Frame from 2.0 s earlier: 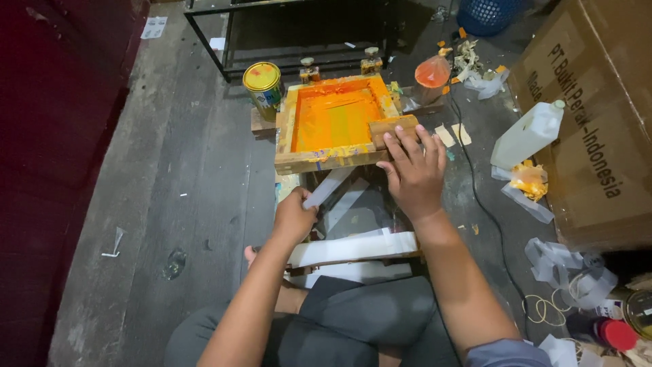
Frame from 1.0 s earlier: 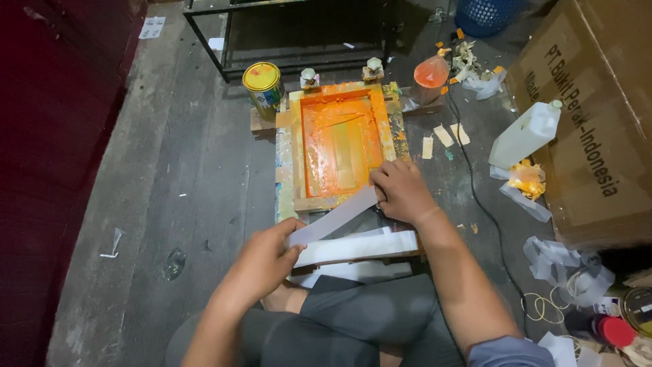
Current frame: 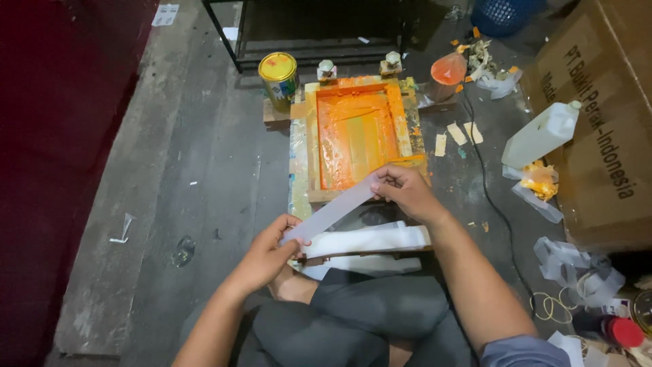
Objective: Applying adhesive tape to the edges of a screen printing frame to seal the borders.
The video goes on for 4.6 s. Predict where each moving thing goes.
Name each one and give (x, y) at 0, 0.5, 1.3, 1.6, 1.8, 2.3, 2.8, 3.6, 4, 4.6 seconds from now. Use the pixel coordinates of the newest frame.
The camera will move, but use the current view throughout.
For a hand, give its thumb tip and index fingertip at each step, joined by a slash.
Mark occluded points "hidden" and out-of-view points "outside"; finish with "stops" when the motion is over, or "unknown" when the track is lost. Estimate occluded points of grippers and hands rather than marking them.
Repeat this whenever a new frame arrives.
translucent white strip: (331, 212) (295, 183) (258, 189) (260, 196) (261, 200) (260, 204) (265, 203) (256, 192) stops
left hand: (295, 244)/(307, 229) (257, 218)/(258, 214) (255, 228)/(253, 225) (259, 227)/(255, 224) (257, 227)/(253, 222) (255, 231)/(252, 227) (253, 230)/(243, 228) (315, 216)/(314, 206) (328, 220)/(322, 206) (328, 219)/(323, 205)
right hand: (374, 188)/(371, 183) (334, 157)/(329, 148) (263, 157)/(261, 153) (262, 166)/(262, 159) (265, 171)/(264, 162) (265, 178)/(263, 161) (281, 193)/(270, 173) (399, 177)/(393, 168) (388, 187)/(383, 179) (385, 192)/(379, 185)

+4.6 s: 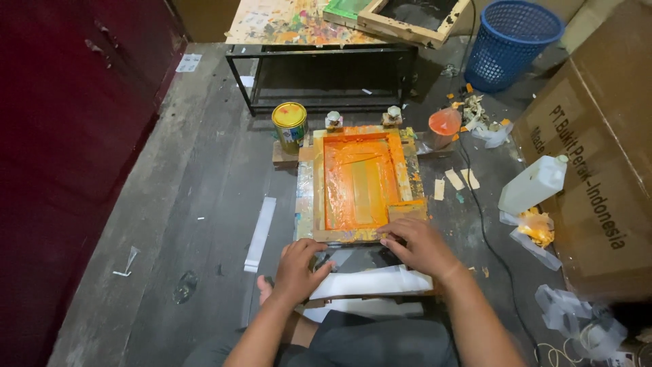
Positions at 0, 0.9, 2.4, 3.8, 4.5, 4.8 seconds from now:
translucent white strip: hidden hidden (363, 272) (347, 257) (332, 237) (346, 228)
left hand: (330, 264)/(326, 249) (341, 299)/(339, 254) (342, 291)/(336, 267) (325, 257)/(319, 249) (328, 258)/(325, 233) (336, 268)/(328, 234)
right hand: (387, 240)/(381, 232) (391, 272)/(379, 247) (396, 273)/(387, 258) (376, 265)/(379, 268) (343, 268)/(344, 263) (342, 259)/(338, 243)

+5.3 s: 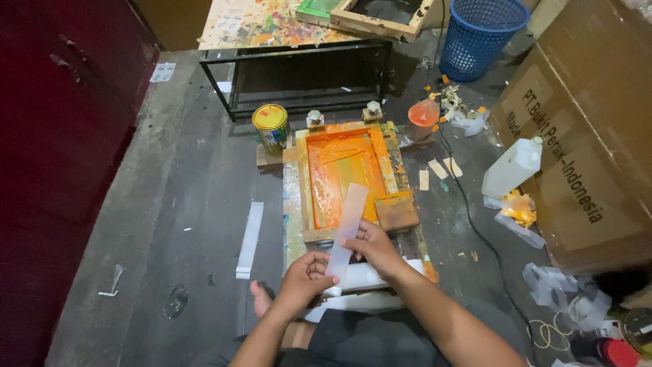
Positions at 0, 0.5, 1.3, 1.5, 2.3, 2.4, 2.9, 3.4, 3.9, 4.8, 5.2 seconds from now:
translucent white strip: (345, 234) (345, 244) (341, 252) (347, 245) (347, 240) (347, 239) (336, 233) (334, 235) (342, 235) (347, 243) (346, 244)
left hand: (334, 282)/(332, 262) (325, 284)/(325, 272) (323, 286)/(318, 278) (330, 285)/(325, 276) (319, 277)/(328, 262) (320, 277)/(328, 259) (319, 275)/(323, 253) (321, 273)/(320, 252) (325, 278)/(326, 258) (323, 282)/(328, 265) (320, 277)/(326, 264)
right hand: (346, 244)/(342, 234) (368, 219)/(366, 215) (372, 211)/(369, 201) (372, 216)/(371, 199) (374, 215)/(368, 202) (369, 215)/(363, 204) (340, 251)/(335, 235) (338, 254)/(335, 240) (349, 239)/(350, 230) (372, 213)/(371, 210) (375, 211)/(374, 209)

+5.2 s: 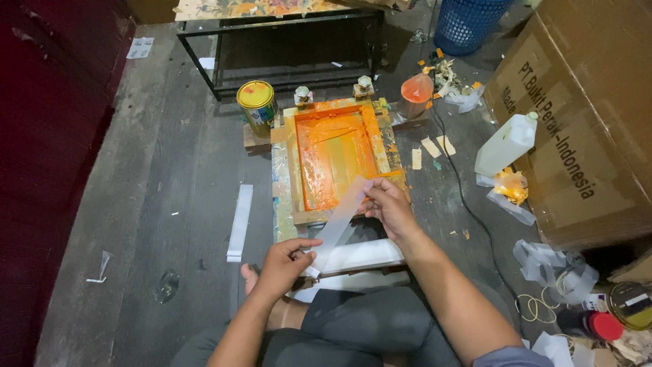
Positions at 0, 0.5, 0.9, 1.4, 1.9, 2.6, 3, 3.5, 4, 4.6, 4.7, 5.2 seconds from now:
wooden screen printing frame: (337, 161) (337, 161) (337, 160) (337, 157) (337, 138) (335, 126) (337, 125) (338, 124) (338, 124) (337, 125) (338, 126) (336, 145)
wooden squeegee: (392, 181) (386, 188) (386, 190) (387, 182) (392, 150) (398, 122) (403, 120) (407, 117) (408, 119) (407, 123) (406, 125) (389, 166)
translucent white strip: (338, 223) (327, 226) (326, 230) (326, 233) (335, 256) (342, 191) (353, 190) (352, 182) (353, 183) (354, 197) stops
left hand: (312, 257)/(318, 243) (306, 256)/(313, 241) (305, 257)/(312, 242) (305, 257)/(313, 246) (311, 273)/(317, 256) (332, 222)/(330, 202) (341, 213)/(337, 196) (343, 212)/(341, 197) (345, 212)/(340, 198) (316, 226)/(311, 207) (294, 236)/(290, 211) (297, 224)/(280, 205)
right hand: (367, 190)/(366, 187) (369, 217)/(363, 180) (374, 217)/(365, 188) (373, 209)/(371, 193) (369, 172)/(367, 153) (370, 154)/(361, 135) (369, 154)/(361, 137) (370, 154)/(362, 137) (371, 153)/(363, 137) (368, 157)/(359, 141) (368, 160)/(362, 139) (372, 199)/(369, 164)

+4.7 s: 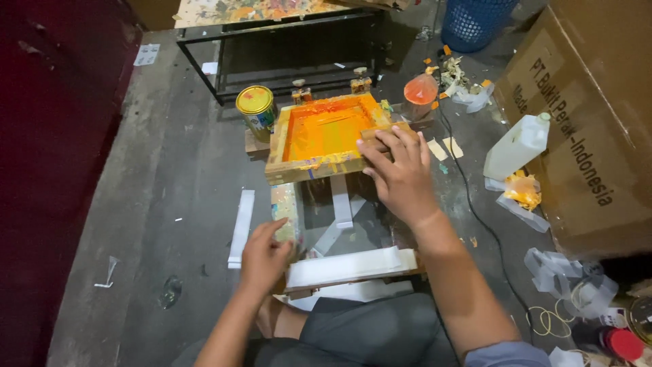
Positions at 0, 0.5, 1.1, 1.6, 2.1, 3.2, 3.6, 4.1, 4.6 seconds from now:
wooden screen printing frame: (332, 135) (332, 154) (333, 162) stops
wooden squeegee: (387, 137) (384, 173) (383, 191) (385, 179) (340, 153) (334, 153) (341, 182) (331, 152) (338, 177)
left hand: (291, 246)/(287, 220) (294, 234)/(278, 214) stops
right hand: (363, 169)/(356, 147) (370, 208)/(366, 172) (374, 224)/(365, 186) (384, 184)/(378, 179) (339, 160)/(327, 156) (334, 156)/(323, 155) (343, 190)/(337, 186) (336, 150)/(322, 142) (341, 184)/(331, 178)

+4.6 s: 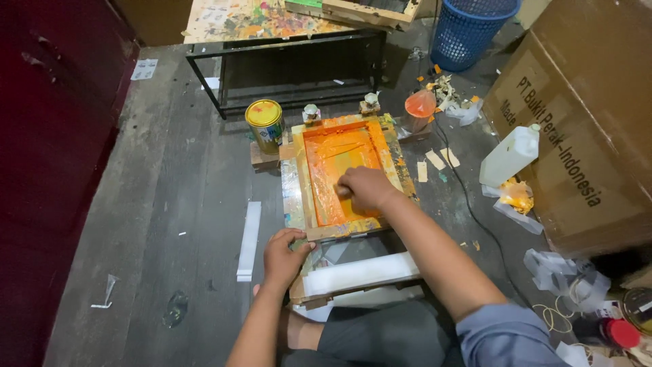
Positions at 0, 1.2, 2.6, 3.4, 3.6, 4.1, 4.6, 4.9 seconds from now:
wooden squeegee: (352, 191) (361, 215) (350, 179) (375, 211) (400, 197) (394, 210) (393, 206) (394, 203)
right hand: (356, 197)/(345, 191) (362, 220)/(360, 219) (349, 184)/(342, 179) (381, 218)/(364, 208) (409, 209)/(391, 189) (401, 221)/(383, 207) (387, 235)/(379, 202) (386, 233)/(381, 197)

